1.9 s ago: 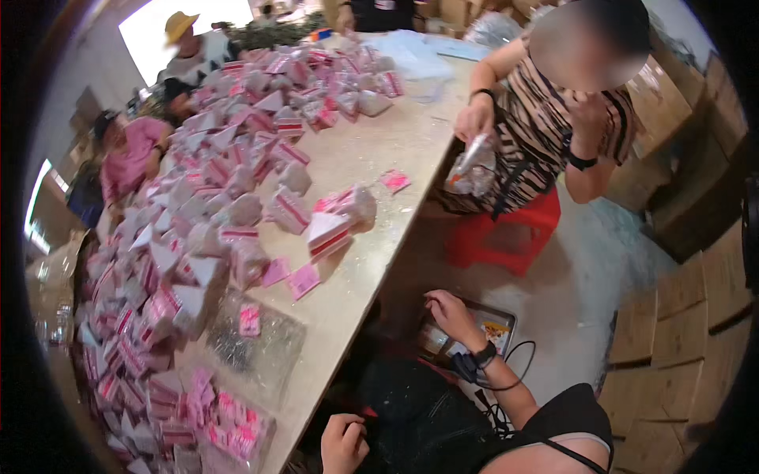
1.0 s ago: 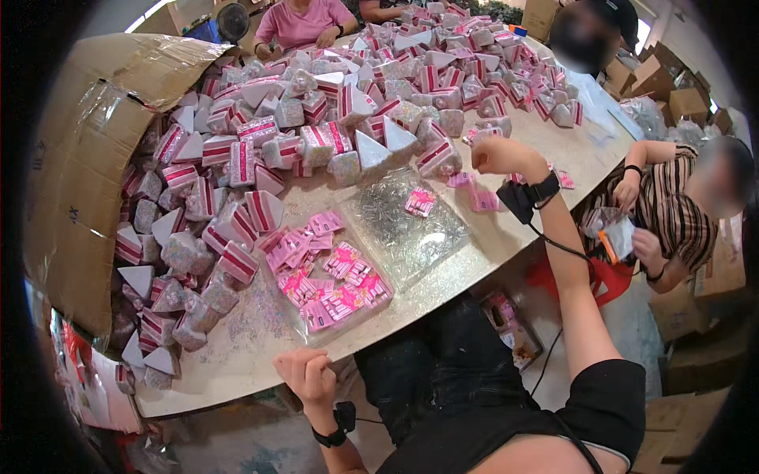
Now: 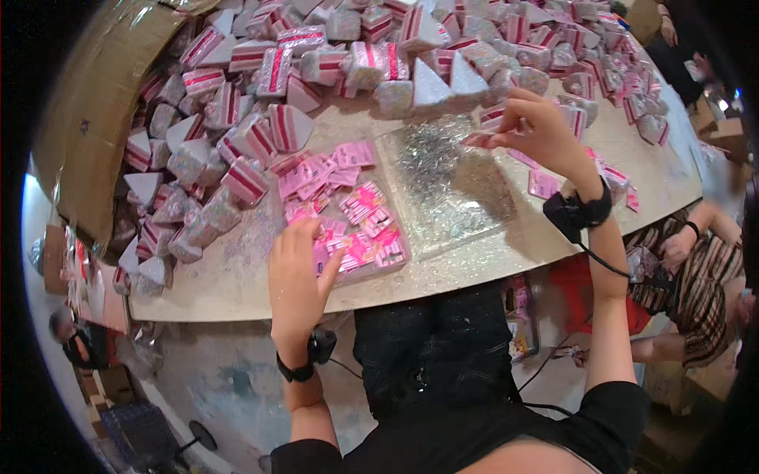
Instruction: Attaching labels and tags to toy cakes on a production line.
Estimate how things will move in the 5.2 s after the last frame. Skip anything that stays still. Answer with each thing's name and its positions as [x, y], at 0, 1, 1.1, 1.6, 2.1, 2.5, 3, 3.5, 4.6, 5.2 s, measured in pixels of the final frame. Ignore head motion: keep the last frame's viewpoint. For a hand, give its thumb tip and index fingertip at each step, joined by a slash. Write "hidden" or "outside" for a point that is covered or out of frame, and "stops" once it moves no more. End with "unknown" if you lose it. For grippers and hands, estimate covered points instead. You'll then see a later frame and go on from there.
pink paper tag: [478, 140] [483, 234] [476, 250] [444, 313] [460, 328] [459, 329] [458, 330] [467, 318] hidden hidden
left hand: [335, 253]/[317, 226] [402, 262]/[392, 223] [440, 312]/[431, 269] [443, 299]/[444, 296] [456, 312]/[437, 319] [447, 320]/[436, 333] [443, 321]/[440, 328] [465, 350]/[469, 332] [471, 346]/[474, 340] [446, 347]/[454, 337]
right hand: [494, 139]/[510, 129] [482, 238]/[476, 219] [450, 301]/[436, 280] [449, 182]/[450, 166] [477, 176]/[474, 160] [472, 299]/[463, 289] [477, 332]/[474, 322] [477, 333]/[477, 328] [471, 339]/[465, 332] [467, 348]/[465, 345]

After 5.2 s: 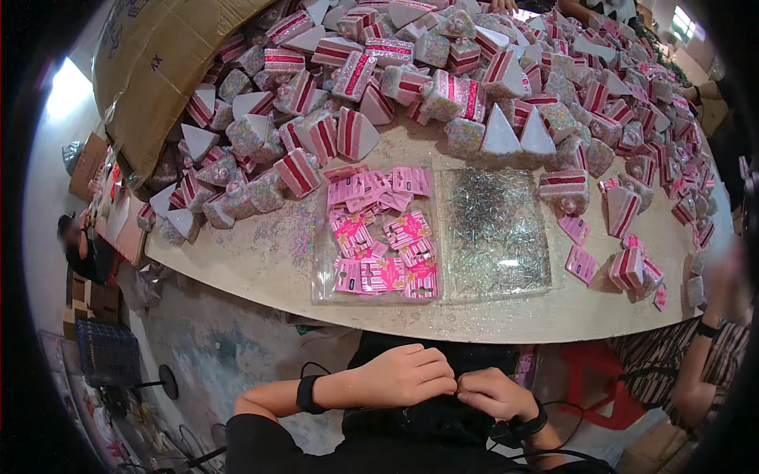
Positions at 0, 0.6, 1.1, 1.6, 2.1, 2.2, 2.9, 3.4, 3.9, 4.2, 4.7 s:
pink paper tag: hidden hidden hidden hidden [460, 345] [460, 330] [503, 348] [529, 357] [519, 356] [512, 356] [502, 355]
glittery toy cake slice: [298, 173] [298, 173] [293, 174] [381, 235] [419, 262] [417, 263] [416, 273] [447, 336] [446, 351] [442, 349] [446, 356]
small metal pin: hidden hidden [462, 367] [465, 346] [468, 308] [467, 308] hidden hidden [496, 355] [493, 359] [489, 366]
left hand: [440, 392]/[451, 385] [446, 377]/[443, 375] [294, 176]/[292, 141] [364, 280]/[383, 271] [406, 307]/[426, 308] [405, 308]/[425, 309] [403, 318]/[431, 320] [441, 351]/[436, 303] [436, 356]/[432, 289] [431, 348]/[425, 287] [424, 365]/[420, 298]
right hand: [460, 399]/[458, 396] [454, 377]/[454, 368] [469, 371]/[468, 366] [505, 328]/[511, 321] [482, 318]/[480, 315] [481, 318]/[477, 314] [477, 315]/[480, 305] [504, 344]/[509, 339] [506, 360]/[513, 359] [506, 362]/[513, 362] [503, 368]/[509, 365]

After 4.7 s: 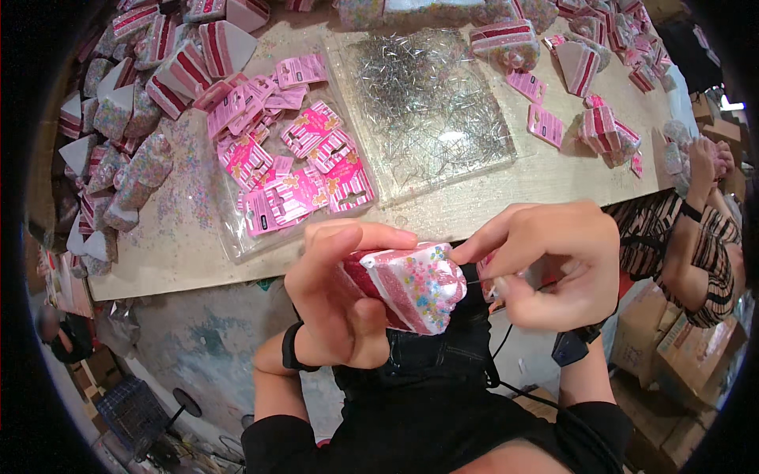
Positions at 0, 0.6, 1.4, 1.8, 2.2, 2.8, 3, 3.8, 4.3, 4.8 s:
pink paper tag: [486, 263] [480, 261] hidden hidden hidden [455, 305] [455, 306] [457, 312] [461, 308] [451, 315]
glittery toy cake slice: [409, 286] [399, 290] [400, 342] [401, 336] [415, 308] [420, 286] [420, 287] [427, 292] [422, 286] [421, 285]
small metal pin: [473, 282] [466, 290] [456, 312] [446, 302] hidden hidden hidden hidden hidden hidden
left hand: [382, 310]/[340, 215] [374, 306]/[342, 230] [449, 373]/[435, 409] [447, 343]/[441, 385] [412, 300]/[404, 290] [412, 267]/[414, 261] [413, 266]/[414, 260] [422, 276]/[422, 267] [414, 262]/[415, 255] [415, 265]/[417, 256]
right hand: [493, 280]/[502, 276] [488, 289]/[495, 280] [479, 309]/[480, 311] [468, 303]/[461, 302] [449, 304]/[444, 296] [458, 296]/[454, 291] [461, 300]/[457, 293] [459, 293]/[452, 294] [458, 293]/[455, 293] [459, 310]/[458, 297]

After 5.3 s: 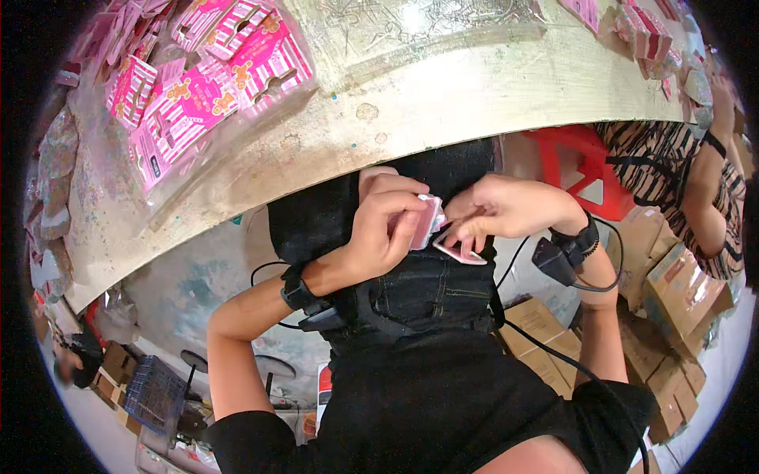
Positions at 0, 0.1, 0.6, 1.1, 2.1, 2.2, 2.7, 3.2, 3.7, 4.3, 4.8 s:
pink paper tag: [460, 249] [463, 262] [452, 254] [448, 254] [589, 245] [697, 218] hidden hidden hidden hidden hidden
glittery toy cake slice: [425, 222] [430, 223] [431, 217] [435, 213] [567, 178] [716, 122] hidden hidden hidden hidden hidden
glittery toy cake slice: [58, 148] [58, 148] [58, 148] [58, 148] [58, 148] [58, 148] [63, 161] [91, 271] [496, 70] [508, 57] [508, 57]
pink paper tag: hidden hidden hidden hidden hidden hidden hidden hidden [196, 125] [181, 135] [117, 139]
left hand: [414, 204]/[416, 199] [415, 207]/[415, 202] [419, 207]/[419, 195] [418, 204]/[422, 193] [417, 275]/[414, 203] [395, 305]/[405, 245] unknown
right hand: [459, 232]/[455, 231] [461, 233]/[446, 238] [462, 216]/[445, 226] [467, 225]/[457, 234] [588, 204]/[580, 216] [646, 163]/[628, 163] outside outside unknown

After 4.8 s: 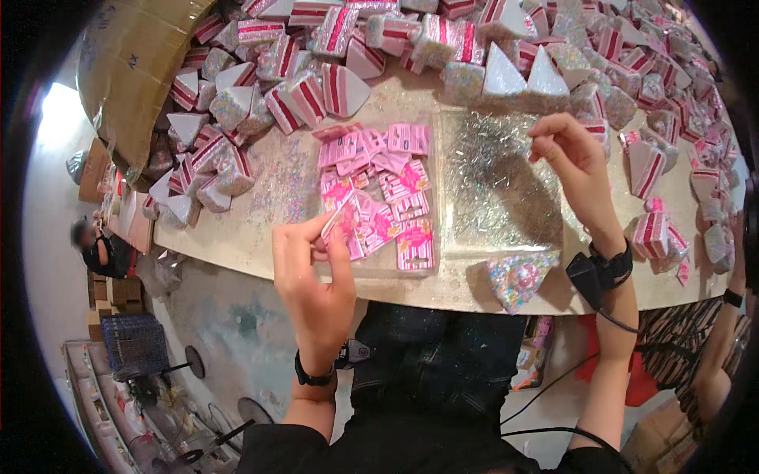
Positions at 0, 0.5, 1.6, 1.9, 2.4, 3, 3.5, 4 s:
pink paper tag: [342, 222] [432, 299] [469, 359] [470, 385] [463, 397] [466, 385] [481, 367] [482, 383]
small metal pin: [529, 136] hidden hidden hidden hidden [453, 371] [461, 370] hidden
left hand: [335, 231]/[333, 216] [432, 297]/[423, 294] [453, 375]/[451, 364] [451, 394]/[453, 372] [444, 391]/[470, 376] [433, 379]/[449, 365] [446, 376]/[452, 363] [454, 373]/[454, 364]
right hand: [541, 141]/[533, 134] [482, 278]/[502, 231] [490, 341]/[492, 333] [480, 377]/[480, 372] [458, 386]/[474, 378] [464, 379]/[478, 375] [474, 381]/[474, 353] [466, 378]/[471, 371]

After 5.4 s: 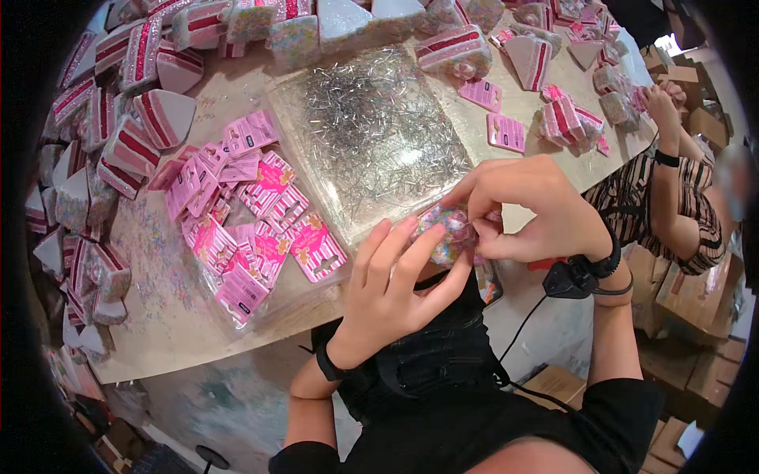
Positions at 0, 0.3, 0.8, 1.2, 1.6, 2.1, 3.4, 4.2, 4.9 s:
glittery toy cake slice: [448, 235] [436, 248] [448, 237] [441, 236] [636, 52] hidden hidden hidden hidden
pink paper tag: [489, 225] [496, 231] [506, 239] [512, 244] [638, 73] hidden hidden hidden hidden
glittery toy cake slice: [110, 273] [110, 273] [110, 273] [110, 273] [110, 273] [110, 273] [110, 273] [111, 263] [363, 257]
left hand: [437, 263]/[462, 257] [436, 274]/[456, 266] [440, 270]/[456, 252] [442, 269]/[459, 246] [443, 266]/[451, 245] [401, 256]/[406, 242] [134, 326]/[111, 305] [128, 268]/[94, 263] [381, 290]/[324, 277]
right hand: [481, 234]/[489, 219] [464, 248]/[476, 231] [471, 225]/[459, 220] [459, 236]/[461, 215] [632, 67]/[631, 68] [393, 177]/[391, 159] [467, 131]/[455, 98] [547, 121]/[544, 105] [594, 135]/[595, 124]

